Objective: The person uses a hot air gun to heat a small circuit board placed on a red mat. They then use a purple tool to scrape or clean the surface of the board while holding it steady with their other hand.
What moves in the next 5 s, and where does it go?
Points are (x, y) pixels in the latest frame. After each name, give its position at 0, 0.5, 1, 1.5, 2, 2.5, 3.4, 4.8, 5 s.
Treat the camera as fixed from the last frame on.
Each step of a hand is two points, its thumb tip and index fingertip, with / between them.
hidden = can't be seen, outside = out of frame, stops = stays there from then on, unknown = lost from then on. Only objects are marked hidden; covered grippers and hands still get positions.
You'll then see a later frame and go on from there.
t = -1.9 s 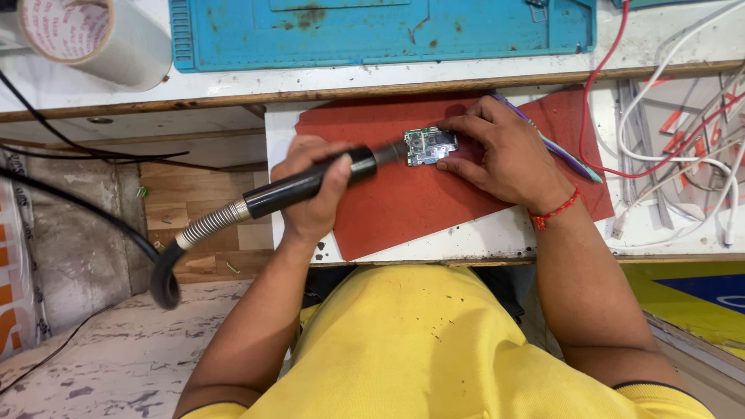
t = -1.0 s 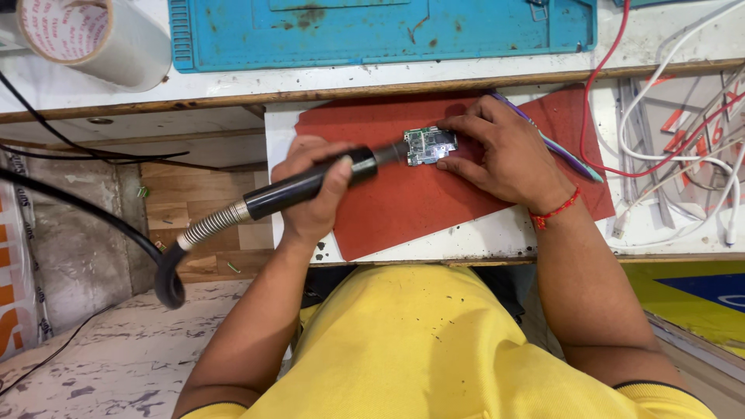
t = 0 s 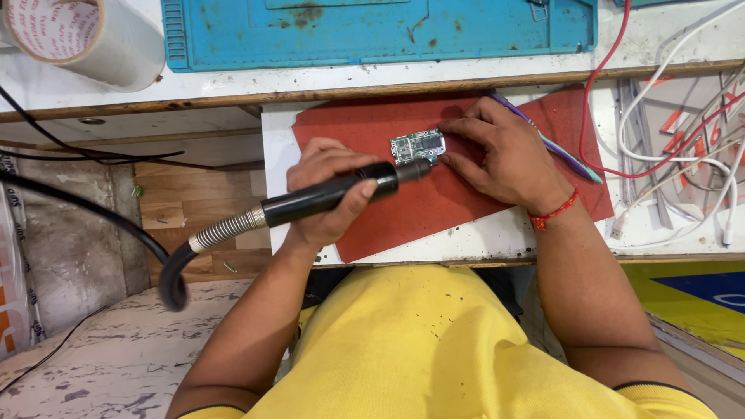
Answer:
black hot air gun: (314, 199) (315, 197) (311, 195) (309, 194) (303, 186) (300, 183) (295, 184) (289, 210) (290, 215)
left hand: (376, 187)/(373, 165) (376, 182)/(369, 158) (371, 173)/(363, 151) (366, 174)/(365, 155) (356, 156)/(350, 142) (350, 155)/(344, 138) (341, 152)/(340, 137) (338, 182)/(336, 168) (338, 182)/(334, 169)
right hand: (446, 159)/(444, 127) (445, 157)/(440, 128) (442, 159)/(440, 129) (444, 158)/(442, 127) (445, 157)/(443, 126) (445, 157)/(443, 126) (441, 170)/(435, 124) (437, 169)/(421, 135) (432, 174)/(415, 140)

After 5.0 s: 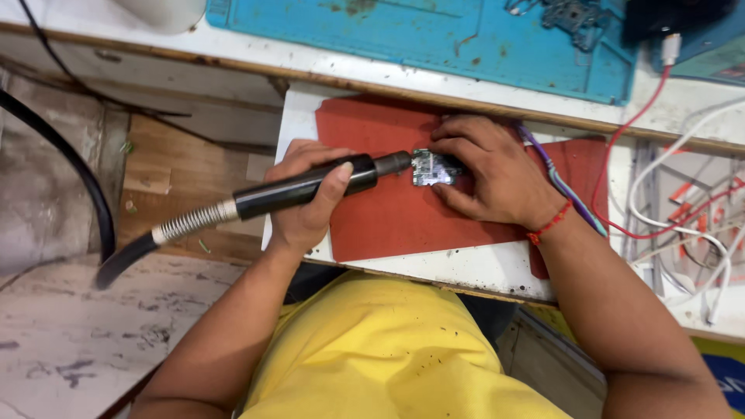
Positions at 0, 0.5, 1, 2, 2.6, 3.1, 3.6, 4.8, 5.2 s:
black hot air gun: (286, 193) (283, 199) (290, 200) (283, 199) (290, 203) (291, 205) (295, 214) (305, 215) (298, 204)
small green circuit board: (436, 166) (432, 172) (433, 165) (432, 160) (427, 156) (427, 158) (424, 158) (419, 164) (418, 166)
left hand: (346, 170)/(344, 156) (350, 186)/(352, 171) (359, 186)/(358, 170) (348, 169)/(339, 151) (363, 195)/(362, 168) (367, 200)/(365, 171) (368, 208)/(362, 179) (377, 210)/(368, 177) (366, 193)/(362, 165)

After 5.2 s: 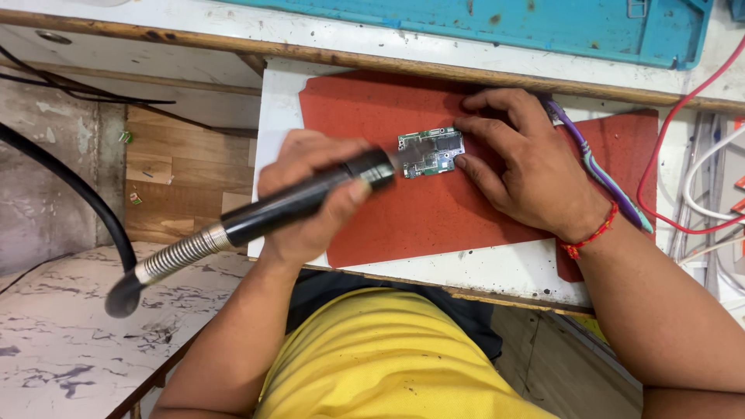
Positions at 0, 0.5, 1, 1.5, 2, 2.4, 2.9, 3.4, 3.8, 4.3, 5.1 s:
black hot air gun: (286, 206) (272, 209) (280, 211) (288, 212) (284, 211) (275, 203) (272, 197) (266, 198) (275, 191) (270, 184) (279, 197)
small green circuit board: (431, 152) (439, 145) (443, 138) (444, 143) (444, 142) (445, 146) (447, 144) stops
left hand: (367, 189)/(362, 155) (349, 178)/(338, 148) (361, 191)/(355, 159) (372, 194)/(364, 160) (367, 191)/(357, 160) (350, 179)/(348, 154) (342, 172)/(343, 147) (334, 172)/(333, 147) (343, 159)/(336, 135) (332, 152)/(327, 129) (356, 175)/(352, 149)

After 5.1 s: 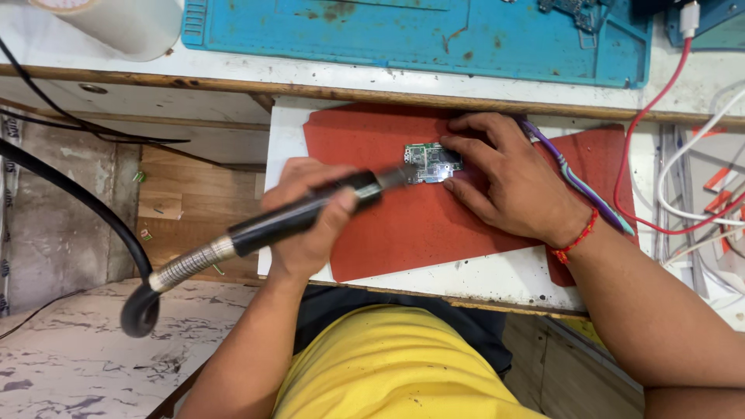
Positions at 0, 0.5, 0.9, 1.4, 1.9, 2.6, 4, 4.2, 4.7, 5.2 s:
black hot air gun: (286, 219) (288, 220) (279, 210) (287, 213) (280, 213) (299, 227) (293, 218) (294, 215) (301, 224) (305, 228)
left hand: (354, 196)/(350, 174) (358, 202)/(356, 177) (333, 174)/(323, 155) (347, 182)/(336, 161) (335, 178)/(327, 159) (369, 204)/(355, 178) (362, 201)/(353, 175) (364, 199)/(355, 171) (375, 218)/(367, 186) (378, 221)/(371, 186)

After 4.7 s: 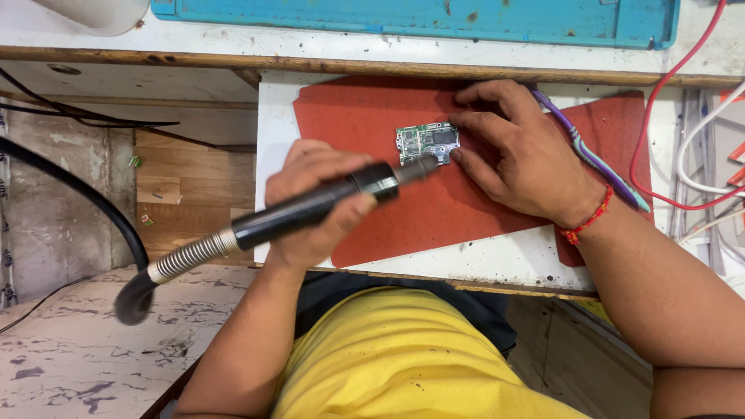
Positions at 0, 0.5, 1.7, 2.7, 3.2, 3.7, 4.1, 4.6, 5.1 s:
black hot air gun: (294, 213) (299, 218) (255, 181) (247, 171) (240, 166) (242, 169) (270, 184) (278, 190) (288, 197)
left hand: (374, 203)/(364, 169) (377, 207)/(368, 169) (320, 151)/(332, 139) (297, 142)/(320, 141) (293, 138)/(322, 146) (299, 143)/(324, 148) (340, 158)/(341, 141) (345, 162)/(338, 139) (357, 175)/(346, 146)

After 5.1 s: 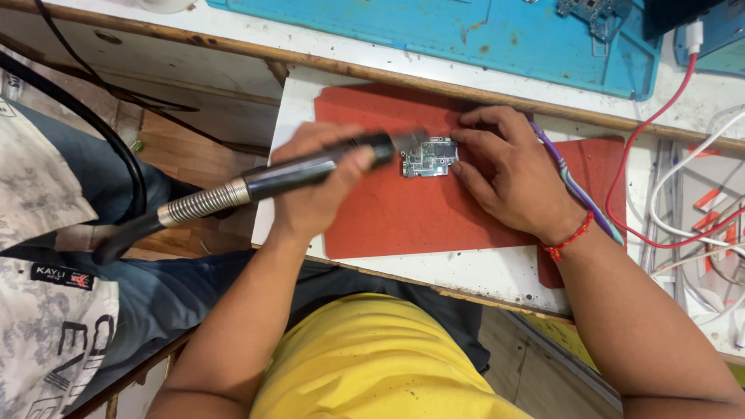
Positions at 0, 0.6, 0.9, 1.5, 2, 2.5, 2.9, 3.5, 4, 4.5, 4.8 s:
black hot air gun: (298, 172) (276, 194) (296, 196) (282, 187) (274, 185) (279, 184) (291, 195) (284, 190) (292, 198) (293, 202) (290, 205)
left hand: (365, 160)/(356, 136) (342, 168)/(335, 147) (368, 185)/(359, 159) (347, 169)/(342, 150) (335, 158)/(328, 139) (340, 158)/(329, 137) (361, 185)/(354, 159) (350, 178)/(347, 153) (366, 191)/(359, 165) stops

